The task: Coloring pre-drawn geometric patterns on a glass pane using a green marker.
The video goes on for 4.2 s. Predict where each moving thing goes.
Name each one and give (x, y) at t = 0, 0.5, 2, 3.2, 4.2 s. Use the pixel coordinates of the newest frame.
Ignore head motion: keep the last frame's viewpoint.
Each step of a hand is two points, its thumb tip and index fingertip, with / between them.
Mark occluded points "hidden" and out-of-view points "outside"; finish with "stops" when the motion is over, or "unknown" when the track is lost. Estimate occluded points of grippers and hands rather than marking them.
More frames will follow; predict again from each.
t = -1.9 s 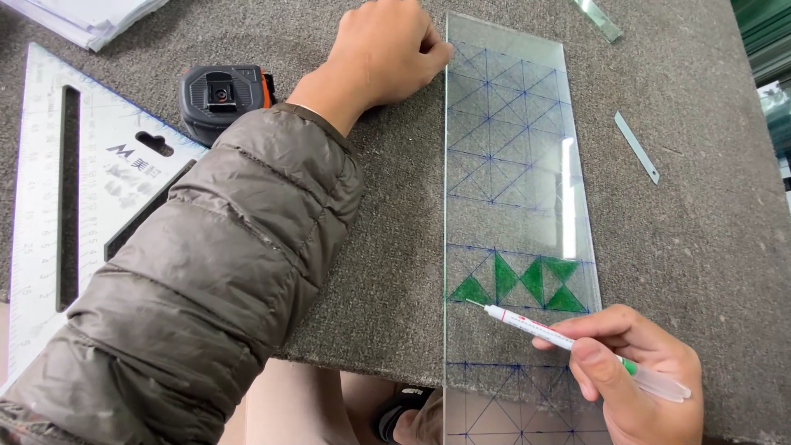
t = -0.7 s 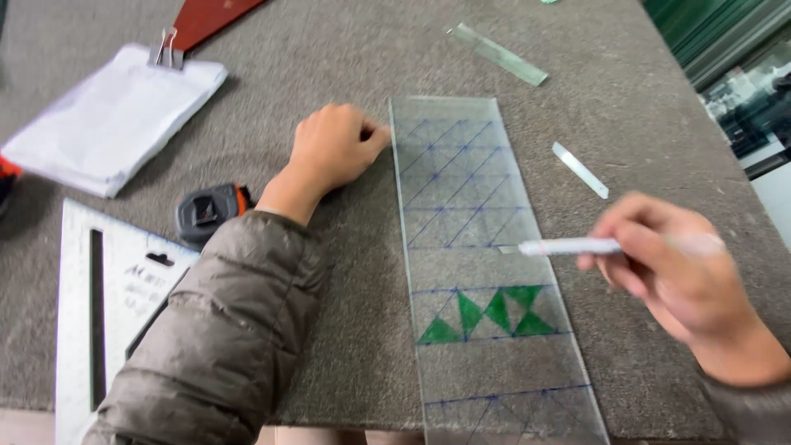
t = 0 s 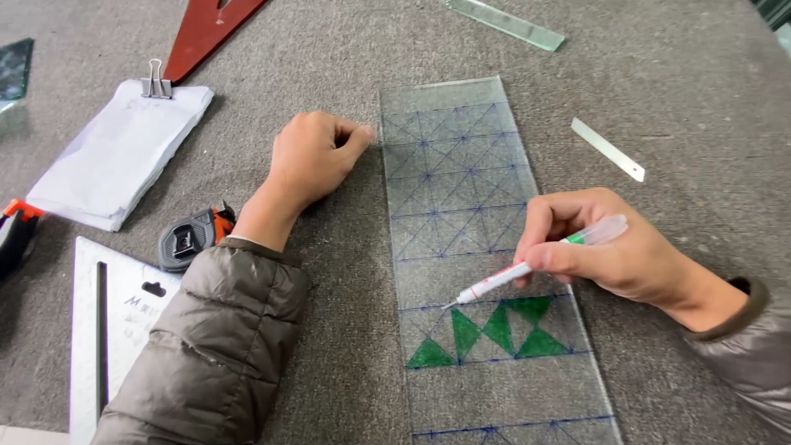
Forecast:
white marker pen with green band: (535, 263) (504, 275) (503, 273) (491, 270) (507, 274)
right hand: (522, 258)/(531, 268) (489, 275)/(496, 284) (484, 271)/(504, 283) (481, 275)/(489, 275) (488, 269)/(510, 281)

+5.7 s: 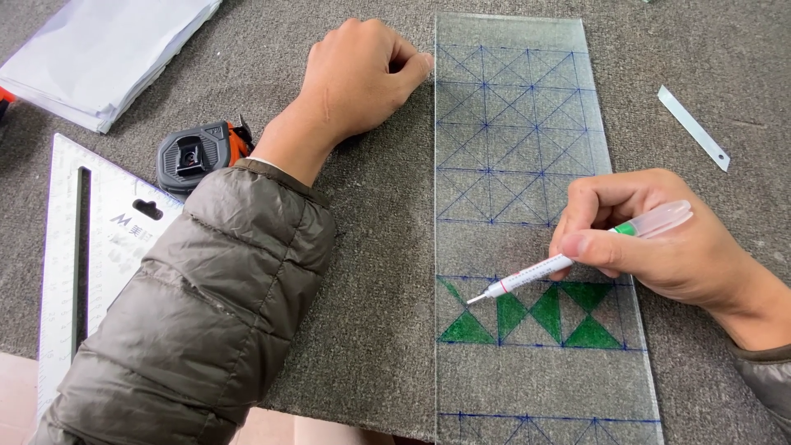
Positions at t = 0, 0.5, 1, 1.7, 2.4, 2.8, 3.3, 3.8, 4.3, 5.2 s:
left hand: (427, 59)/(383, 91) (427, 57)/(381, 88) (427, 57)/(378, 81) (426, 59)/(379, 81) (429, 58)/(379, 80) (424, 60)/(376, 74) stops

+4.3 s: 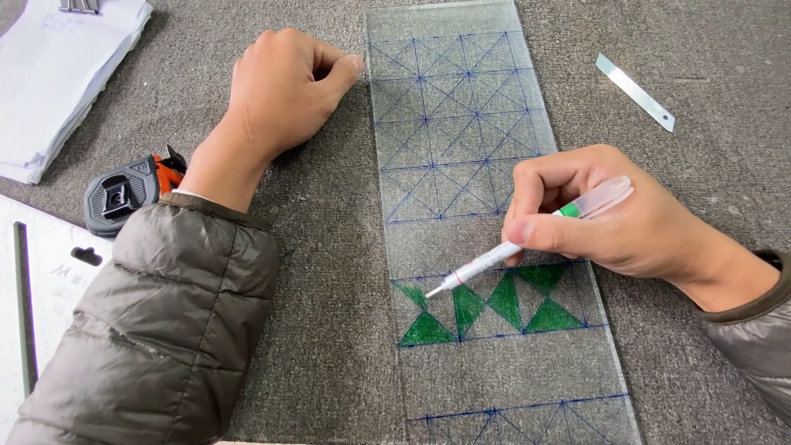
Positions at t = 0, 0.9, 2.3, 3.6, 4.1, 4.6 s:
white marker pen with green band: (531, 239) (533, 236) (538, 234) (543, 227) (546, 229) (550, 223)
right hand: (505, 234)/(526, 249) (507, 228)/(526, 245) (513, 227)/(535, 241) (518, 216)/(541, 231) (522, 221)/(538, 234) (524, 213)/(545, 228)

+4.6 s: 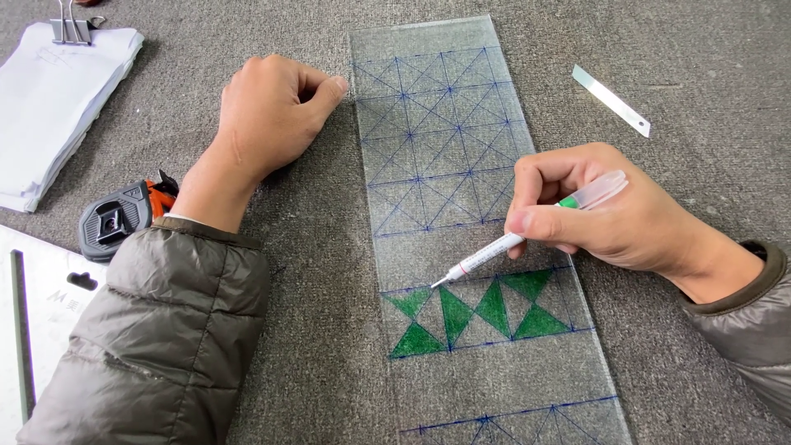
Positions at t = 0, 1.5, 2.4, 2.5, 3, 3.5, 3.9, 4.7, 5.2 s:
white marker pen with green band: (530, 231) (539, 361) (535, 367) (541, 359) (534, 376) (548, 349) (547, 348) (551, 352) (483, 194)
left hand: (341, 80)/(290, 111) (339, 83)/(307, 128) (337, 81)/(310, 127) (338, 83)/(311, 129) (338, 81)/(319, 125) (339, 82)/(315, 127) (338, 81)/(308, 126) (340, 81)/(309, 126) (342, 79)/(297, 116)
right hand: (505, 223)/(526, 236) (529, 352)/(518, 349) (526, 357)/(516, 356) (529, 348)/(517, 350) (523, 365)/(512, 364) (538, 336)/(523, 338) (538, 334)/(520, 339) (543, 349)/(527, 346) (465, 180)/(487, 196)

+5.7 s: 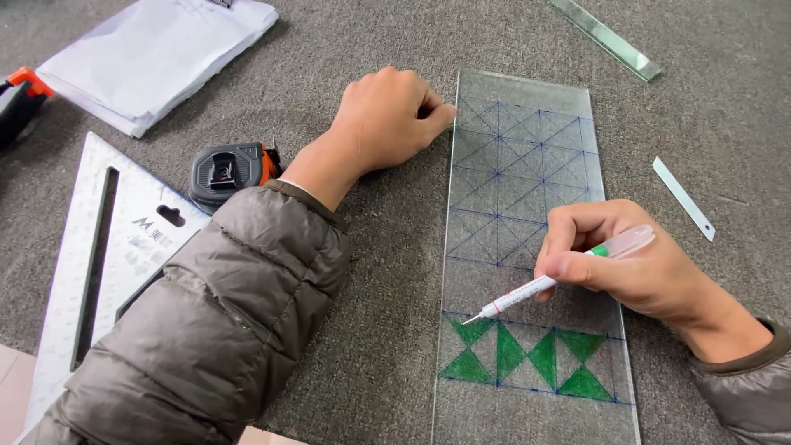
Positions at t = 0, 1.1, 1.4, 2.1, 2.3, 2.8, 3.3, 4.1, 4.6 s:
right hand: (539, 267)/(556, 281) (535, 261)/(549, 272) (534, 263)/(549, 270) (542, 260)/(560, 273) (540, 257)/(564, 272) (540, 256)/(561, 271) (543, 258)/(562, 272) (544, 251)/(567, 267) (544, 250)/(561, 267)

